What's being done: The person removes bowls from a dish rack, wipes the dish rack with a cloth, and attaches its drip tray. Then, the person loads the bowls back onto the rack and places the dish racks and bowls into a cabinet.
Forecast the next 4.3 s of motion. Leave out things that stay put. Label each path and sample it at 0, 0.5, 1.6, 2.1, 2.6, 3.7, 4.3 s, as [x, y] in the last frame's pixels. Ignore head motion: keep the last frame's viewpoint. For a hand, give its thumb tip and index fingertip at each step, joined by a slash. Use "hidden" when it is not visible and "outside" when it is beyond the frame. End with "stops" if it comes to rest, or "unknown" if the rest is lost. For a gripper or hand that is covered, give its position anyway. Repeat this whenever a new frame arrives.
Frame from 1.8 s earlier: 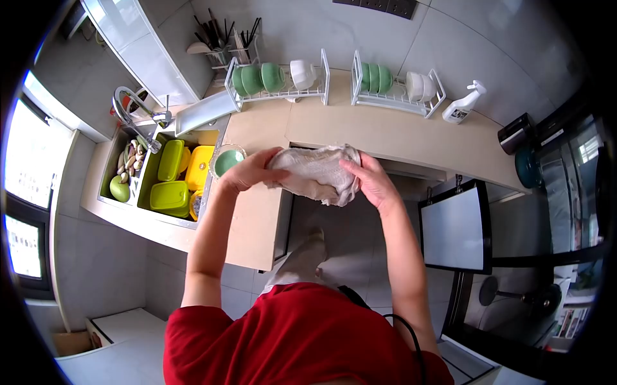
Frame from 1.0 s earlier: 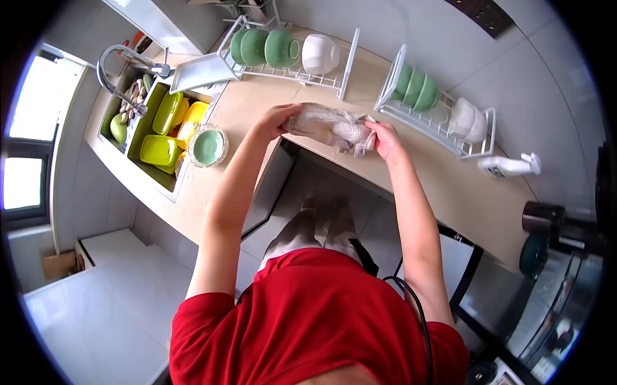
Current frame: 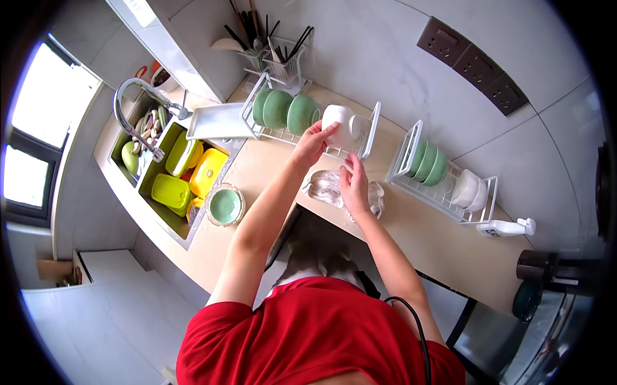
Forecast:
white bowl: [340, 126] [292, 152] [258, 164] [234, 151] [234, 151] hidden hidden
green bowl: [303, 115] [303, 115] [303, 115] [302, 113] [306, 113] [260, 163] [256, 164]
left hand: [335, 123]/[338, 120] [293, 176]/[293, 170] [269, 195]/[272, 182] [285, 118]/[294, 120] [293, 121]/[303, 123] [254, 180]/[246, 157] [254, 180]/[246, 161]
right hand: [341, 168]/[351, 152] [320, 150]/[308, 148] [283, 174]/[289, 174] [294, 89]/[299, 96] [298, 92]/[303, 100] [284, 174]/[290, 156] [283, 176]/[289, 161]

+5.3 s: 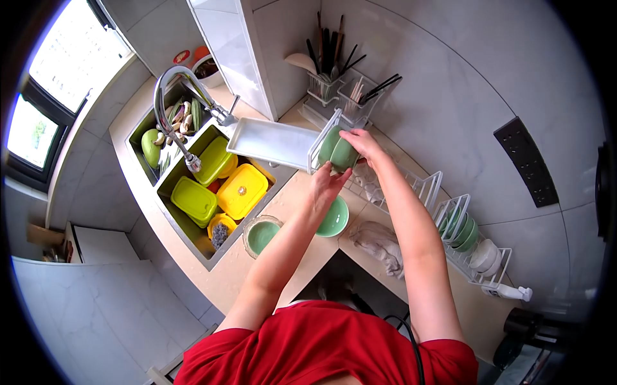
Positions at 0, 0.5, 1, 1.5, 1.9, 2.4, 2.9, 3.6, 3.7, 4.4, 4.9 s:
green bowl: [345, 151] [345, 152] [353, 149] [334, 206] [330, 213] [330, 215] [332, 214] [332, 214] [332, 214] [332, 214] hidden
green bowl: [330, 144] [330, 144] [330, 144] [330, 144] [330, 144] [330, 144] [330, 144] [334, 147] [338, 147] [331, 206] [326, 211]
left hand: [327, 162]/[334, 161] [329, 157]/[337, 164] [333, 153]/[346, 159] [314, 215]/[311, 200] [310, 221]/[303, 202] [308, 223]/[305, 203] [317, 187]/[314, 173] [332, 161]/[331, 157] [336, 163]/[336, 158] [314, 221]/[305, 199] [313, 225]/[304, 203]
right hand: [340, 133]/[346, 135] [339, 131]/[349, 134] [344, 132]/[358, 130] [348, 213]/[359, 192] [347, 222]/[357, 203] [344, 226]/[356, 206] [361, 171]/[368, 160] [328, 128]/[338, 122] [332, 130]/[343, 124] [341, 224]/[365, 197] [335, 229]/[358, 206]

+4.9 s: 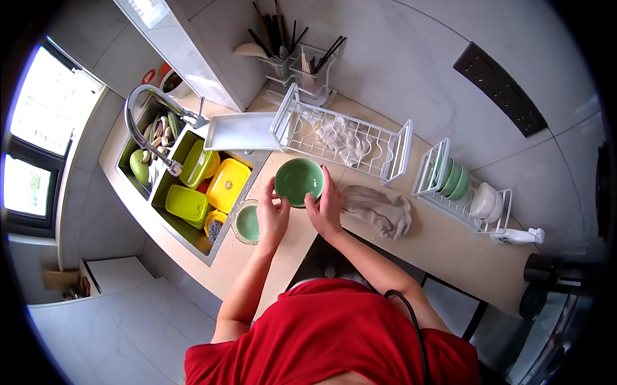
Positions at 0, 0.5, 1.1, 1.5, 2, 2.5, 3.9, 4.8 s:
off-white cleaning cloth: [377, 210] [377, 210] [377, 210] [381, 190] [337, 151] [375, 165] [317, 134] [388, 162]
white wire dish rack: [341, 138] [341, 138] [357, 137] [358, 136] [356, 136] stops
left hand: [285, 196]/[273, 176] [272, 167]/[263, 155] [298, 124]/[295, 117] [301, 110]/[302, 115] [303, 109]/[301, 114] [301, 111]/[298, 113] [304, 111]/[300, 112] [291, 111]/[291, 104]
right hand: [309, 196]/[326, 168] [331, 192]/[347, 171] [387, 197]/[393, 185] [386, 198]/[394, 188] [332, 161]/[330, 147] [375, 173]/[374, 159] [307, 153]/[306, 141] [383, 173]/[381, 163]

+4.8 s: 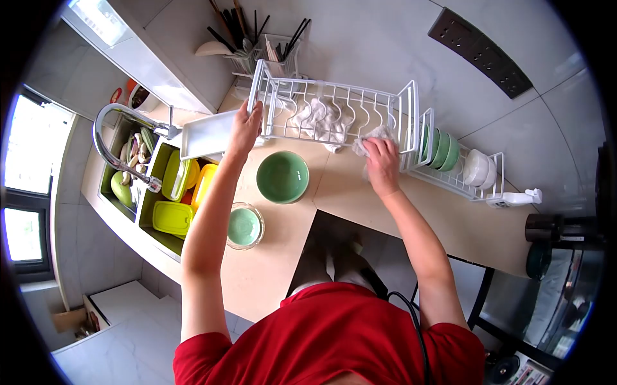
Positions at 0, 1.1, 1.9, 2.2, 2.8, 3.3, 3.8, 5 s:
off-white cleaning cloth: [373, 141] [271, 336] [222, 319] [209, 333] [186, 272] [163, 254] [183, 274] [164, 265]
white wire dish rack: [333, 116] [223, 340] [188, 302] [190, 298] [190, 301] [171, 298] [171, 306] [175, 311]
left hand: [262, 103]/[261, 96] [162, 355]/[158, 338] [144, 292]/[146, 280] [144, 288]/[149, 278] [141, 280]/[150, 273] [142, 281]/[145, 268] [141, 279]/[145, 269] [146, 281]/[149, 271]
right hand: [369, 153]/[365, 143] [273, 348]/[264, 347] [219, 322]/[215, 319] [214, 330]/[204, 322] [184, 269]/[179, 262] [163, 257]/[162, 250] [177, 266]/[178, 258] [166, 273]/[165, 268]

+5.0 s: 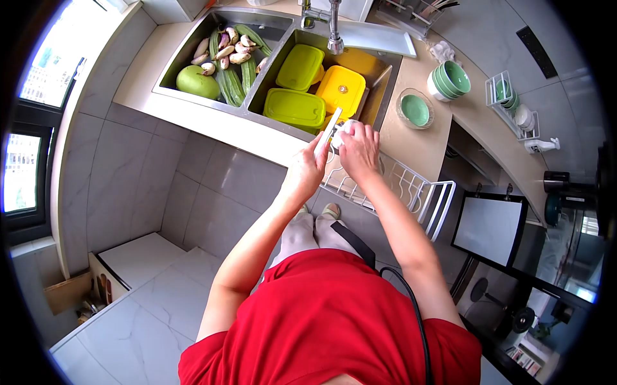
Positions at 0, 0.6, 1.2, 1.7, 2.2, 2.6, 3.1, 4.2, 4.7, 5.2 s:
off-white cleaning cloth: [342, 133] [344, 139] [348, 137] [357, 145] [361, 140] [415, 189] [400, 167] [391, 167] [366, 158] [402, 193]
white wire dish rack: [384, 183] [386, 182] [392, 184] [393, 186] [394, 186] [395, 185] [391, 185] [388, 180] [390, 179] [397, 181]
left hand: [327, 146]/[321, 138] [336, 150]/[331, 141] [338, 150]/[331, 141] [339, 150]/[333, 141] [341, 150]/[336, 143] [341, 150]/[336, 144] [335, 148]/[331, 143] [333, 146]/[328, 146] [334, 146]/[328, 143] [343, 146]/[337, 145]
right hand: [344, 145]/[343, 137] [348, 140]/[345, 131] [350, 142]/[347, 133] [362, 150]/[359, 139] [368, 149]/[369, 137] [428, 179]/[428, 176] [399, 184]/[402, 168] [394, 177]/[391, 165] [326, 162]/[323, 151] [392, 218]/[385, 204]

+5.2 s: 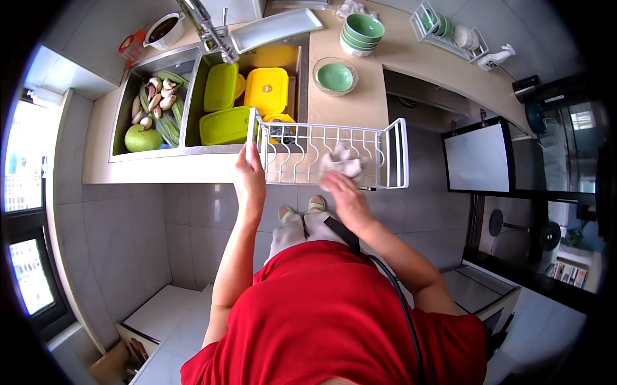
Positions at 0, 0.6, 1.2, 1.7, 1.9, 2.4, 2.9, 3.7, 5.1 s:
off-white cleaning cloth: [340, 164] [342, 172] [394, 158] [386, 185] [395, 180] [417, 142] [415, 132] [404, 163] [387, 171]
white wire dish rack: [325, 155] [324, 153] [317, 150] [317, 152] [320, 153] [338, 150] [327, 141] [329, 136] [339, 131]
left hand: [254, 146]/[253, 146] [251, 144]/[250, 145] [246, 143]/[243, 140] [245, 148]/[246, 138] [249, 159]/[247, 144] [249, 138]/[259, 132] [248, 114]/[252, 118] [258, 119]/[255, 111] [263, 99]/[264, 101]
right hand: [340, 192]/[327, 181] [329, 190]/[318, 181] [403, 164]/[396, 142] [394, 168]/[403, 157] [398, 153]/[407, 144] [402, 106]/[404, 99] [427, 105]/[421, 104] [416, 160]/[407, 143] [393, 166]/[399, 151]

